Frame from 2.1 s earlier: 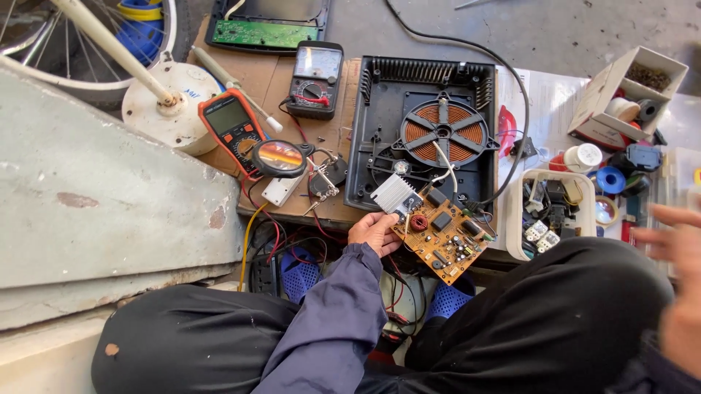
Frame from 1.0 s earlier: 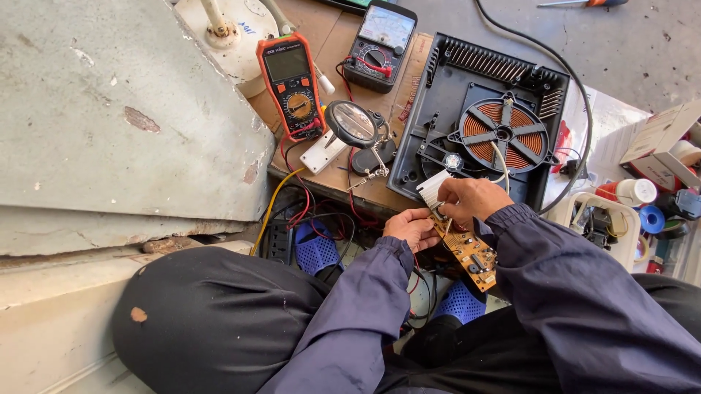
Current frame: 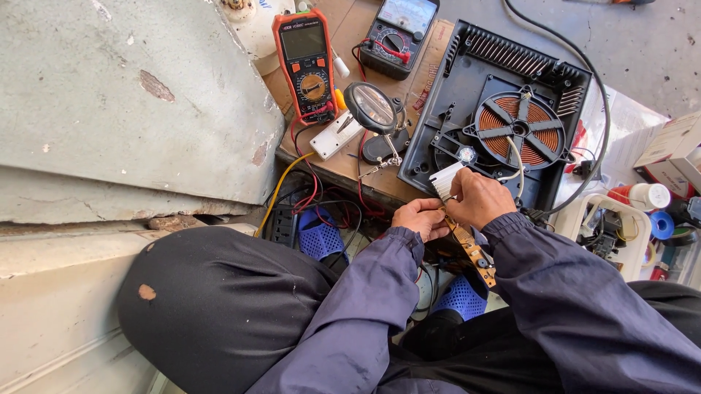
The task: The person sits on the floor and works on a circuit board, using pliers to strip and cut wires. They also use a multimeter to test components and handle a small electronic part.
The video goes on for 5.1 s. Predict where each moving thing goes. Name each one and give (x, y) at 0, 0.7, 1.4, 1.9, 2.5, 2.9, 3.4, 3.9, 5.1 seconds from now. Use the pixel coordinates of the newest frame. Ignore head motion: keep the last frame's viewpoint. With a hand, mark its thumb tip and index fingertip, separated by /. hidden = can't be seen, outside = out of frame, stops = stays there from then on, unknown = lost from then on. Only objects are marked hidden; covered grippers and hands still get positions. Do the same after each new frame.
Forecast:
brown circuit board with heatsink: (468, 241) (470, 240) (482, 236) stops
small black electronic component: hidden hidden (451, 205) (457, 192) (460, 176) (460, 168) (449, 171) (448, 180) (449, 191)
left hand: (443, 214)/(439, 204) (441, 215)/(437, 205) (452, 215)/(446, 207) (453, 197)/(451, 189) (456, 181)/(458, 177) (453, 172)/(454, 171) (446, 177)/(444, 173) (448, 182)/(442, 184) (451, 200)/(446, 197)
right hand: (452, 205)/(458, 195) (454, 203)/(461, 187) (452, 199)/(449, 190) (455, 182)/(452, 178) (459, 165)/(457, 167) (462, 159)/(461, 161) (450, 158)/(455, 163) (446, 166)/(454, 170) (443, 179)/(449, 185)

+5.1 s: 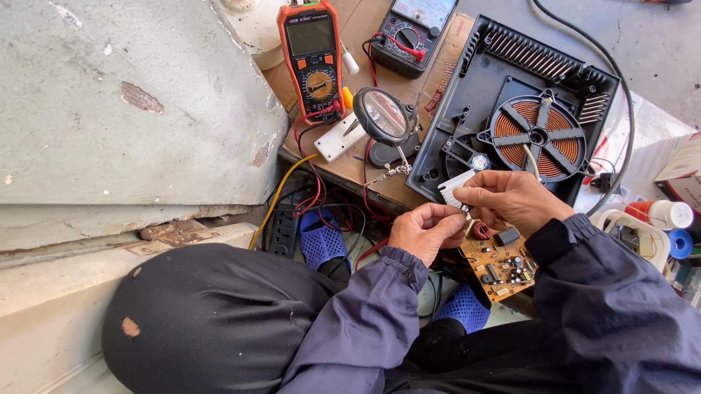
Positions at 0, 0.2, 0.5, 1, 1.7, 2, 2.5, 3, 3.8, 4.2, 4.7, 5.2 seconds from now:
brown circuit board with heatsink: (496, 253) (496, 253) (496, 253) (496, 253) (496, 253) (496, 253) (489, 235) (514, 230) (509, 244) stops
small black electronic component: (464, 208) (464, 209) (457, 208) (460, 209) (454, 207) (453, 211) (457, 222) (457, 225) (454, 240) stops
left hand: (465, 218)/(460, 214) (466, 219)/(461, 215) (463, 219)/(455, 215) (465, 226)/(457, 223) (453, 213)/(448, 206) (458, 217)/(451, 213) (455, 210)/(449, 214) (455, 215)/(446, 221) (445, 229)/(442, 233) (439, 231)/(441, 237) (441, 235)/(441, 237) (443, 234)/(447, 242)
right hand: (458, 195)/(464, 201) (457, 195)/(463, 201) (450, 196)/(458, 196) (463, 201)/(461, 199) (462, 205)/(459, 205) (461, 208)/(458, 209) (468, 229)/(464, 216) (468, 232)/(462, 223) (469, 257)/(471, 249) (459, 259)/(463, 251) stops

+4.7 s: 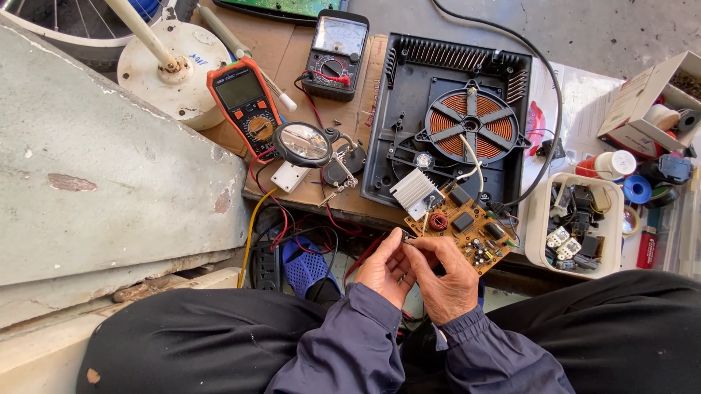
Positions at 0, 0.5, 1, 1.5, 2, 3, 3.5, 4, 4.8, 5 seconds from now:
small black electronic component: (406, 238) (406, 237) (406, 238) (400, 235) (404, 236) (223, 234) (204, 228) (194, 245) (232, 228) (239, 238)
left hand: (396, 233)/(401, 235) (397, 232)/(406, 239) (397, 231)/(408, 239) (391, 229)/(401, 237) (399, 229)/(400, 237) (201, 225)/(207, 236) (181, 225)/(182, 218) (168, 226)/(165, 214) (239, 245)/(240, 209) (242, 241)/(248, 225)
right hand: (410, 249)/(411, 247) (411, 248)/(411, 245) (411, 248)/(411, 246) (414, 251)/(411, 241) (420, 250)/(418, 231) (398, 277)/(396, 272) (405, 285)/(402, 265) (571, 368)/(562, 364) (369, 242)/(365, 263) (370, 241)/(357, 259)

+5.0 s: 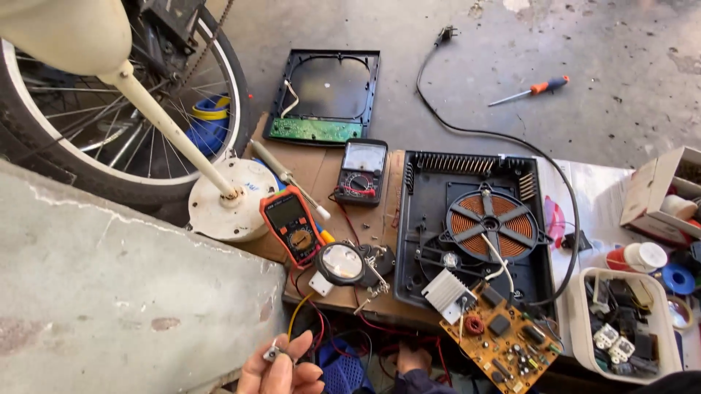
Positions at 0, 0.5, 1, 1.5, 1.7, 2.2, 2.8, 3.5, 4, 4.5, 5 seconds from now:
small black electronic component: (278, 353) (308, 319) (389, 317) (390, 317) (394, 318) (386, 320) (388, 322) (395, 331) (401, 335) stops
red multimeter probe: (394, 362) (408, 359) (421, 356) (417, 364) (417, 363) (410, 360) (408, 360) (410, 376) (405, 382) hidden hidden
black multimeter probe: hidden hidden outside outside outside (439, 393) (436, 390) (426, 363) (420, 345) (423, 347) (418, 341)
left hand: (281, 358)/(286, 338) (317, 325)/(317, 309) (381, 321)/(383, 303) (385, 320)/(386, 299) (389, 322)/(387, 300) (391, 328)/(387, 306) (396, 329)/(391, 310) (404, 336)/(394, 316) (410, 339)/(395, 316) stops
right hand: (401, 338)/(389, 358) (412, 358)/(413, 377) (432, 391)/(422, 347) (423, 385)/(408, 362) (422, 381)/(406, 366) (415, 381)/(399, 366) (411, 378)/(396, 371) (432, 358)/(436, 317) (431, 355)/(417, 332) (429, 353)/(416, 337) (426, 342)/(413, 336)

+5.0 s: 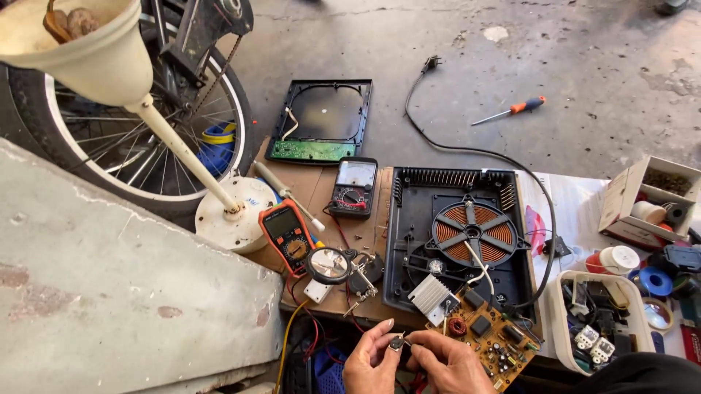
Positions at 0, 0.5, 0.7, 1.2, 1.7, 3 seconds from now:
right hand: (415, 346)/(403, 341) (415, 344)/(403, 341) (415, 344)/(402, 342) (416, 346)/(405, 340) (417, 347)/(405, 340) (397, 384)/(392, 366)

